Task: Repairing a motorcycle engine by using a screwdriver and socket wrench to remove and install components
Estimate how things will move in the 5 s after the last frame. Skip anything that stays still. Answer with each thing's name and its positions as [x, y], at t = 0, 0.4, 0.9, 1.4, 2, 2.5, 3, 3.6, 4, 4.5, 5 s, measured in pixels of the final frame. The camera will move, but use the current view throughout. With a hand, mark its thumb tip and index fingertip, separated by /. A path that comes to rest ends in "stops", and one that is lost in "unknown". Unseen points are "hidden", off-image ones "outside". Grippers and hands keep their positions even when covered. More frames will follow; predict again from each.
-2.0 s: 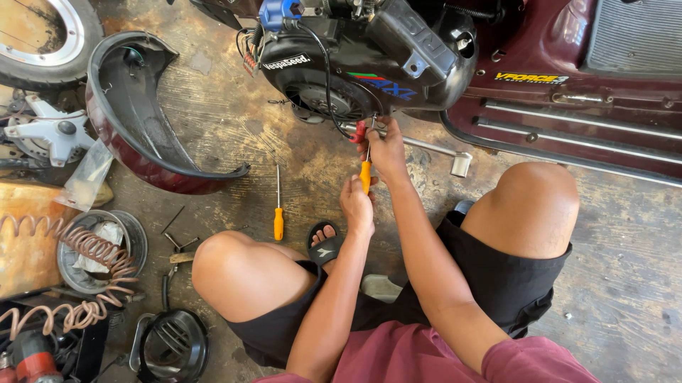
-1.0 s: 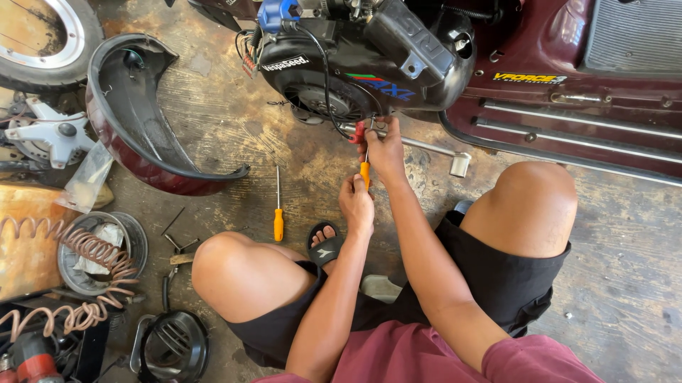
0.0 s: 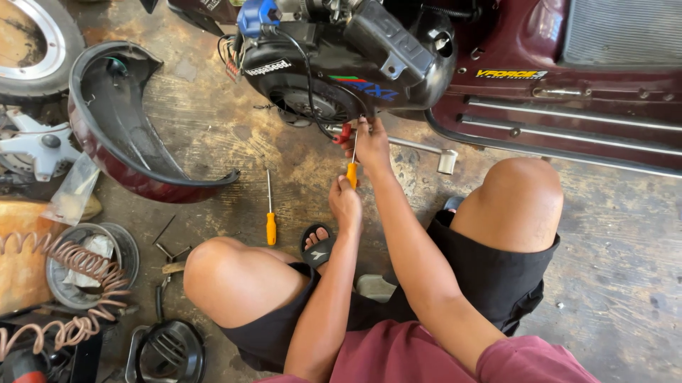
yellow-handled screwdriver: [353, 164] [351, 165] [351, 164] [353, 164] [352, 164] [353, 164] [353, 169] [407, 166] [409, 164] [406, 158] [393, 141]
left hand: [341, 178]/[353, 174] [352, 179]/[349, 177] [346, 179]/[344, 175] [348, 176]/[352, 176] [346, 173]/[348, 173] [346, 173]/[357, 179] [348, 180]/[359, 186] [394, 177]/[401, 186] [397, 175]/[402, 182] [393, 167]/[401, 175] [378, 146]/[390, 155]
right hand: [363, 119]/[358, 121] [360, 120]/[352, 119] [362, 120]/[352, 119] [361, 119]/[354, 119] [362, 119]/[354, 119] [363, 119]/[356, 119] [361, 123]/[359, 124] [483, 126]/[485, 126] [492, 125]/[497, 135] [461, 106]/[467, 98] [452, 87]/[470, 44]

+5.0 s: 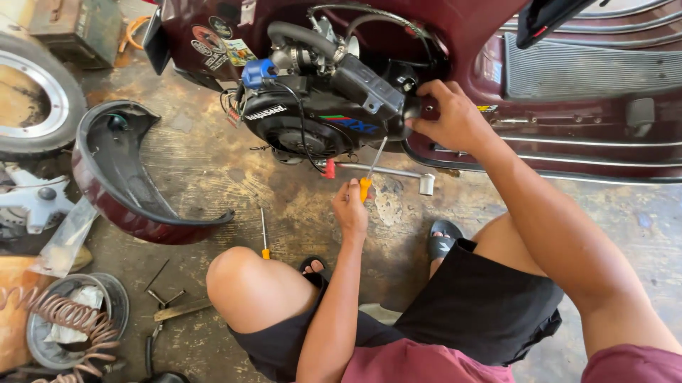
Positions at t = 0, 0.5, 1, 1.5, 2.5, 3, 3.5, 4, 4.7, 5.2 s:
yellow-handled screwdriver: [369, 176] [353, 175] [351, 176] [381, 176] [408, 164] [409, 161] [404, 172] [413, 172] [532, 193] [501, 210]
black AXL cylinder shroud: [378, 119] [381, 119] [413, 111] [477, 118] [559, 110] [577, 115] [595, 115] [614, 155] [671, 229] [574, 234]
left hand: [355, 181]/[367, 187] [340, 181]/[354, 183] [340, 184]/[356, 187] [367, 183]/[382, 188] [392, 182]/[397, 174] [389, 179]/[394, 173] [384, 188]/[387, 181] [390, 187]/[396, 177] [509, 202]/[506, 195] [483, 217]/[474, 215]
right hand: [411, 127]/[420, 93] [407, 135]/[419, 102] [449, 142]/[465, 108] [521, 163]/[547, 114] [619, 128]/[610, 132] [608, 151]/[616, 142] [575, 182]/[629, 161] [597, 202]/[636, 188] [652, 279]/[678, 252] [561, 251]/[570, 225]

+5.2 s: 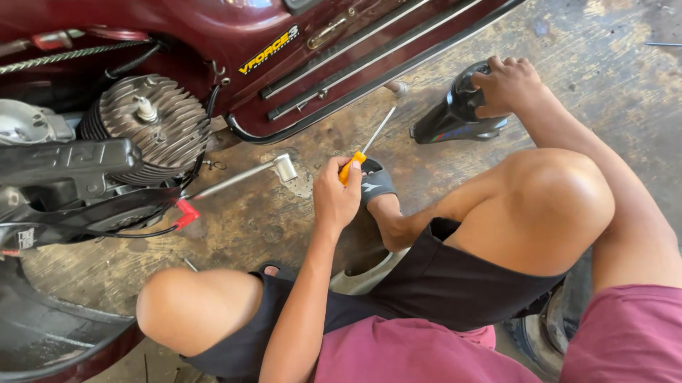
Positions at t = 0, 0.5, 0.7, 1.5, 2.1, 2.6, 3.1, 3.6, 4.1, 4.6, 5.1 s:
yellow-handled screwdriver: [362, 152] [341, 184] [299, 205] [271, 181] [295, 98] [321, 78] [305, 88] [325, 81] stops
black AXL cylinder shroud: [465, 109] [450, 87] stops
left hand: [355, 167]/[351, 165] [333, 207]/[337, 198] [294, 235]/[299, 218] [227, 253]/[227, 239] [249, 226]/[255, 214] [257, 207]/[261, 191] [232, 194]/[221, 184] [147, 183]/[63, 157] [128, 197]/[92, 180] [115, 197]/[82, 179] [158, 207]/[136, 185]
right hand: [481, 114]/[477, 81] [431, 93]/[441, 91] [382, 170]/[344, 167] [281, 185]/[291, 164] [303, 103]/[298, 89] [333, 80]/[331, 68] [314, 80]/[320, 78] [214, 150]/[162, 124] [212, 186]/[171, 156] [223, 137]/[215, 113] [235, 165]/[238, 160]

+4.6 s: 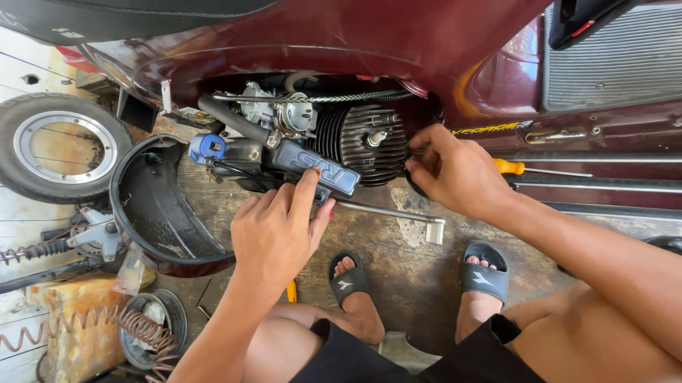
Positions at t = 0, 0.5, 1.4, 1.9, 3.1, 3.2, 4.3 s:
left hand: [329, 196]/[315, 167] [345, 215]/[337, 186] [367, 265]/[372, 229] [369, 247]/[370, 213] [385, 221]/[383, 194] [385, 221]/[383, 194] [384, 226]/[381, 204]
right hand: [415, 173]/[419, 148] [410, 203]/[411, 197] [404, 214]/[404, 210] [419, 169]/[410, 159] [410, 136]/[395, 98] [403, 133]/[389, 96] [401, 130]/[389, 104]

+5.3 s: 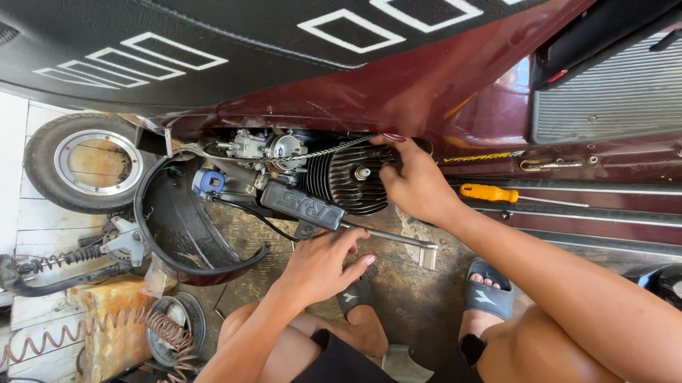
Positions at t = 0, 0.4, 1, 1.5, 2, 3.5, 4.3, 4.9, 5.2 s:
left hand: [366, 259]/[366, 236] [363, 256]/[362, 223] [380, 219]/[361, 181] [393, 211]/[364, 180] [391, 205]/[364, 171] [377, 260]/[364, 223] [333, 278]/[330, 274] [361, 335]/[352, 299] [355, 326]/[353, 294]
right hand: [390, 168]/[376, 143] [382, 155]/[379, 142] [396, 154]/[399, 153] [406, 150]/[396, 151] [411, 145]/[393, 145] [404, 162]/[393, 139] [332, 227]/[326, 235] [324, 291]/[318, 280] [328, 288]/[325, 279]

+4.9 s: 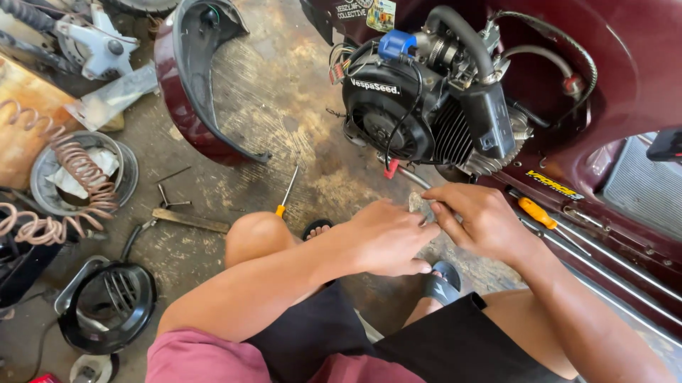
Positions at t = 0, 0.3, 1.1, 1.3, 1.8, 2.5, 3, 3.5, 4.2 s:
left hand: [426, 264]/[422, 231] [420, 254]/[418, 228] [413, 243]/[415, 215] [412, 239]/[413, 215] [406, 219]/[409, 188] [399, 208]/[405, 177] [228, 163]/[234, 136] [186, 244]/[189, 231] [212, 227]/[198, 242]
right hand: [436, 205]/[428, 194] [436, 205]/[430, 197] [431, 232]/[428, 214] [429, 235]/[431, 218] [420, 243]/[420, 225] [420, 244]/[422, 226] [365, 192]/[355, 163] [156, 195]/[143, 183] [230, 203]/[231, 198]

